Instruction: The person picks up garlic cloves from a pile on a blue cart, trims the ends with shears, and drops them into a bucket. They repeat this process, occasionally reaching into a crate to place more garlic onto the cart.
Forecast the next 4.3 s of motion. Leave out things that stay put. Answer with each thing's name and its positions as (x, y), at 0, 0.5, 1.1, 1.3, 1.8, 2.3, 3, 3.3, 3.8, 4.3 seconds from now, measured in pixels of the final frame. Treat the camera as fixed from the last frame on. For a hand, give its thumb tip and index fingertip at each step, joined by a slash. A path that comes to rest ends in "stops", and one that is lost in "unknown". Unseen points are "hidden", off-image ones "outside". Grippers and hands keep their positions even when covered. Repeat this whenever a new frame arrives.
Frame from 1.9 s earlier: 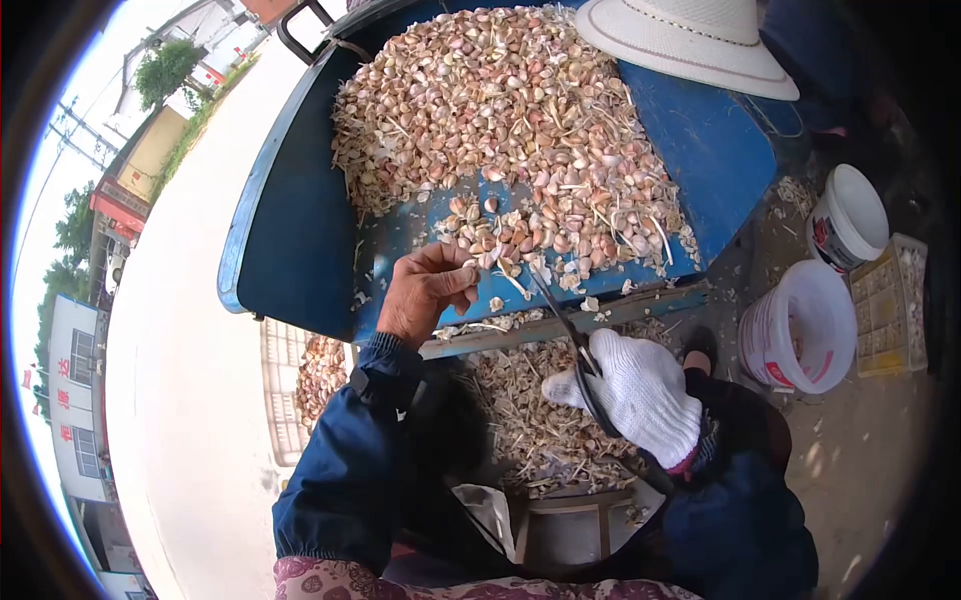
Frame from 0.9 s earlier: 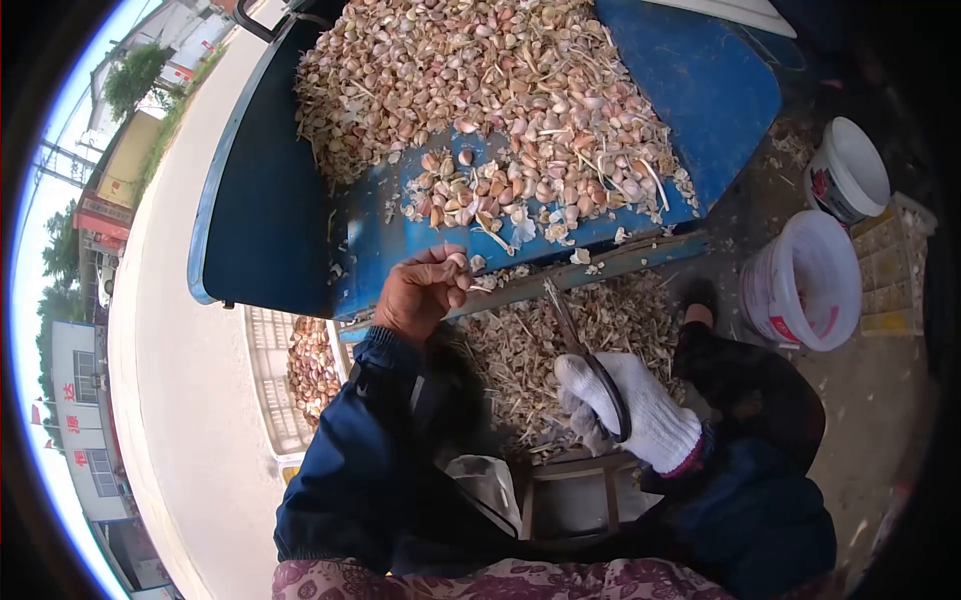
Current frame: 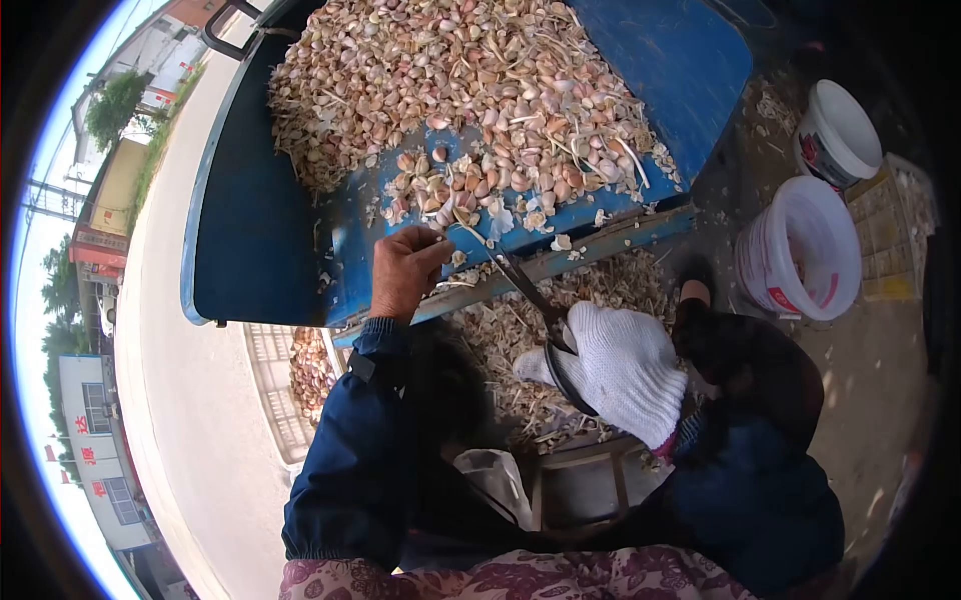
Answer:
black metal shears: (551, 318) (541, 339) (563, 359) (564, 359) (587, 332) (587, 335) (583, 335) (580, 335) (581, 319) (576, 297)
garlic clove: (449, 252) (479, 288) (498, 308) (498, 304) (485, 310) hidden hidden hidden hidden hidden
garlic clove: hidden hidden hidden hidden hidden hidden hidden hidden (430, 225) (544, 300)
left hand: (450, 245)/(446, 248) (486, 311)/(487, 292) (522, 330)/(534, 319) (522, 323)/(530, 310) (507, 328)/(518, 327) (440, 230)/(437, 217) (443, 225)/(436, 224) (443, 221)/(436, 215) (424, 221)/(424, 231) (528, 302)/(536, 297)
right hand: (526, 370)/(585, 349) (521, 385)/(582, 362) (540, 400)/(597, 389) (541, 399)/(600, 384) (566, 336)/(582, 379) (563, 352)/(588, 380) (552, 355)/(596, 378) (549, 359)/(599, 374) (552, 341)/(589, 356) (548, 323)/(557, 290)

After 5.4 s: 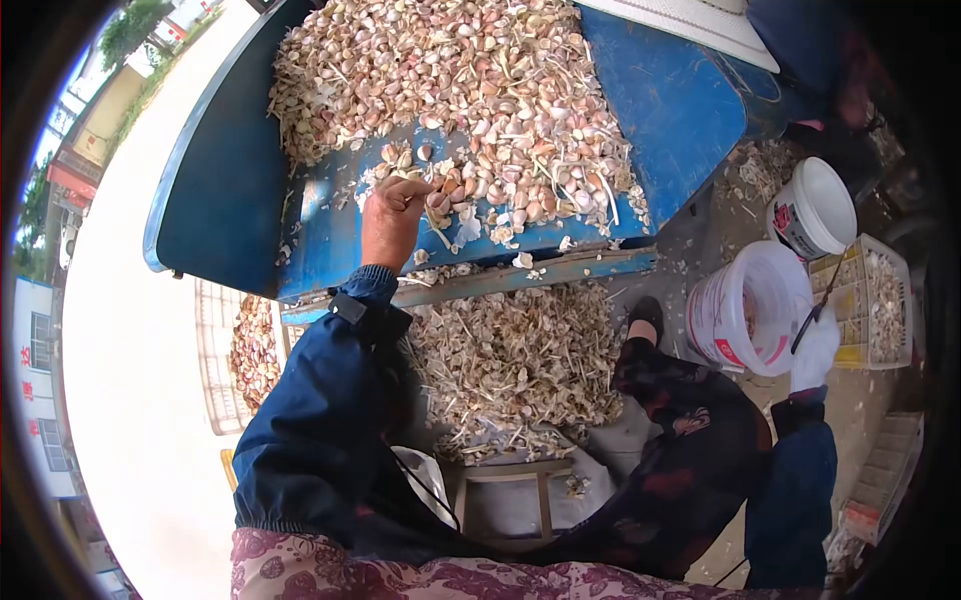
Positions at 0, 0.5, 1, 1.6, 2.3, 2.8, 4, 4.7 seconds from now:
black metal shears: (820, 306) (734, 251) (522, 304) (500, 343) (531, 338) (529, 330) (510, 336) (522, 339)
garlic clove: hidden (448, 186) (424, 230) (448, 263) hidden hidden hidden hidden
garlic clove: hidden hidden hidden hidden (412, 209) (393, 238) (479, 257) (462, 255)
left hand: (422, 198)/(429, 191) (438, 219)/(453, 194) (424, 221)/(422, 226) (446, 258)/(446, 263) (413, 217)/(410, 210) (402, 220)/(410, 219) (492, 274)/(473, 257) (444, 235)/(455, 232)
right hand: (802, 301)/(803, 305) (671, 261)/(689, 265) (476, 333)/(539, 332) (465, 364)/(515, 370) (513, 333)/(523, 390) (502, 346)/(516, 381) (478, 375)/(516, 381) (473, 367)/(526, 366)

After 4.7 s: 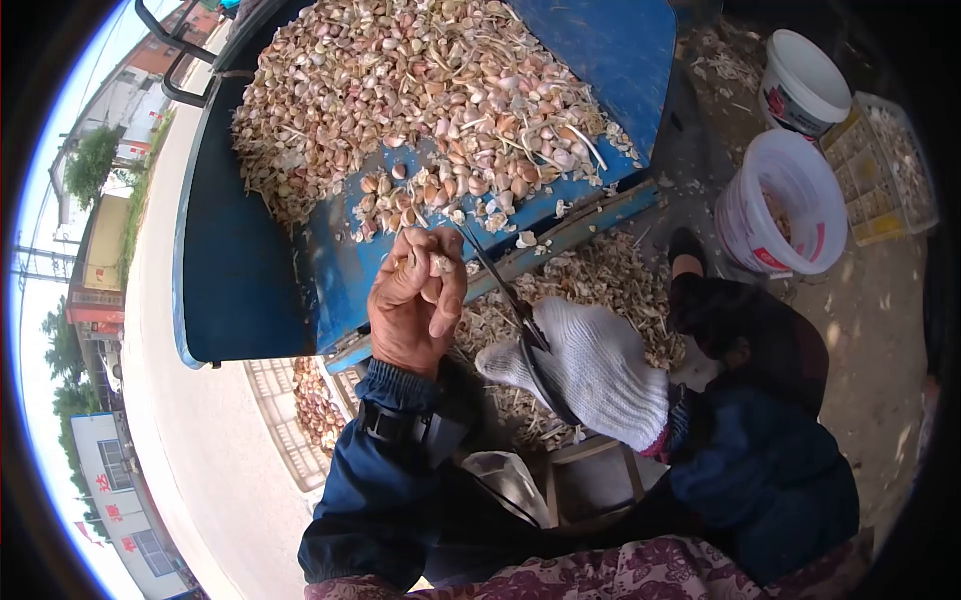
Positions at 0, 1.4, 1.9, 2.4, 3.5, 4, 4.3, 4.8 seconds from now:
black metal shears: (526, 324) (531, 312) (556, 296) (564, 276) (591, 280) (586, 284) (551, 294) (525, 306)
garlic clove: (437, 264) (436, 282) (369, 297) hidden hidden hidden hidden hidden
garlic clove: hidden hidden hidden hidden hidden (389, 217) (408, 243) (417, 274)
left hand: (412, 252)/(424, 245) (418, 274)/(426, 273) (356, 292)/(367, 298) (315, 336)/(319, 337) (399, 213)/(401, 211) (399, 222)/(400, 223) (390, 238)/(402, 231) (404, 242)/(419, 242)
right hand: (482, 368)/(542, 349) (514, 373)/(580, 326) (513, 343)/(555, 331) (522, 313)/(553, 308) (543, 323)/(597, 307) (547, 323)/(604, 308) (525, 329)/(573, 317) (498, 342)/(557, 323)

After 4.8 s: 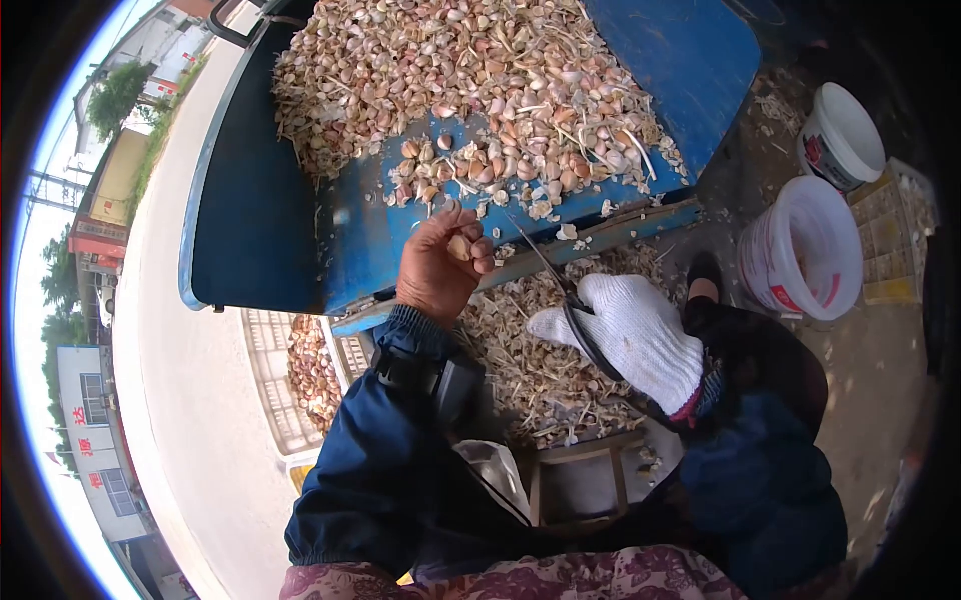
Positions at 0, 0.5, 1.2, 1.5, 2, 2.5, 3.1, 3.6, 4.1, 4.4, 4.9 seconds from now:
black metal shears: (569, 297) (610, 278) (640, 270) (658, 270) (628, 266) (592, 284) (646, 271) (680, 269) (668, 266) (615, 268) (596, 284)
garlic clove: hidden hidden hidden (486, 171) (489, 188) (516, 231) (477, 233) hidden hidden hidden hidden
garlic clove: hidden hidden hidden hidden hidden hidden hidden hidden (495, 161) (510, 198) (514, 230)
left hand: (453, 211)/(467, 214) (436, 191)/(433, 176) (462, 167)/(465, 169) (487, 175)/(484, 168) (495, 195)/(483, 187) (523, 245)/(512, 235) (481, 197)/(478, 205) (508, 163)/(503, 163) (501, 168)/(488, 172) (520, 209)/(510, 193) (523, 252)/(513, 228)
right hand: (538, 329)/(596, 320) (578, 300)/(620, 307) (614, 291)/(638, 292) (634, 294)/(652, 293) (603, 301)/(655, 301) (570, 339)/(630, 311) (624, 283)/(637, 329) (654, 275)/(655, 318) (631, 288)/(661, 317) (594, 320)/(654, 307) (581, 340)/(641, 314)

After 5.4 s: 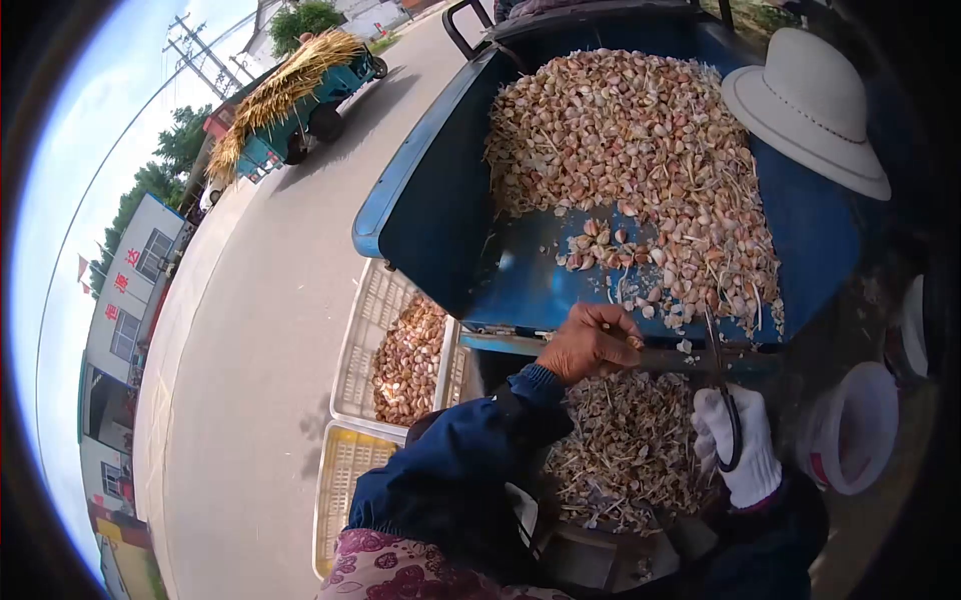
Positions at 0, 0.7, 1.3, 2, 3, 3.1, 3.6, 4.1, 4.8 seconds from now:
black metal shears: (722, 387) (765, 361) (768, 370) (728, 384) (738, 386) (741, 383) (754, 381) (758, 380) (715, 385)
garlic clove: hidden hidden hidden hidden hidden hidden hidden (660, 295) (674, 318)
left hand: (634, 357)/(634, 345) (577, 300)/(579, 297) (665, 291)/(657, 289) (653, 288)/(650, 283) (622, 307)/(625, 297) (630, 301)/(636, 295) (652, 302)/(655, 298) (656, 304)/(664, 295) (677, 320)/(675, 314)
right hand: (699, 391)/(701, 415) (749, 364)/(740, 393) (742, 380)/(746, 402) (704, 389)/(728, 397) (730, 380)/(714, 422) (735, 379)/(722, 421) (737, 384)/(732, 417) (744, 374)/(727, 403) (685, 411)/(723, 421)

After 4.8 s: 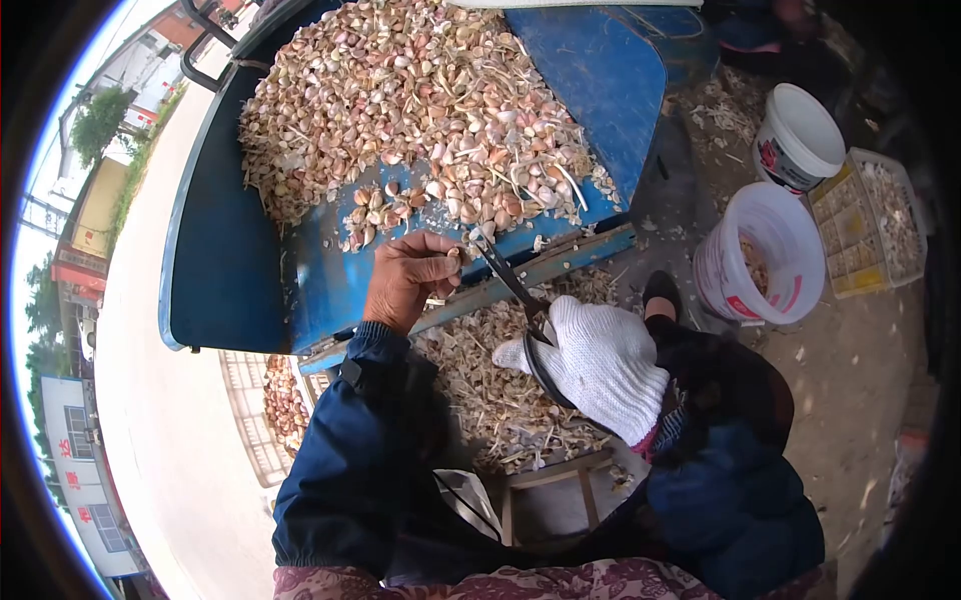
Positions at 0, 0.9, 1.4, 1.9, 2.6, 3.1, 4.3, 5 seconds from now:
black metal shears: (533, 309) (583, 274) (554, 280) (527, 290) (530, 355) (589, 303) (519, 303) (532, 301)
garlic clove: hidden hidden (430, 190) (441, 234) (478, 292) hidden hidden hidden
garlic clove: hidden hidden hidden hidden hidden hidden (445, 253) (482, 274)
left hand: (456, 256)/(454, 249) (448, 214)/(457, 202) (441, 221)/(437, 216) (442, 239)/(442, 231) (481, 298)/(480, 293) (454, 208)/(447, 224) (440, 229)/(456, 225) (484, 252)/(491, 240)
right hand: (507, 356)/(568, 342) (555, 313)/(583, 324) (523, 306)/(554, 332) (503, 345)/(560, 328) (497, 374)/(531, 392) (571, 315)/(576, 357) (495, 356)/(555, 342) (530, 338)/(564, 334)

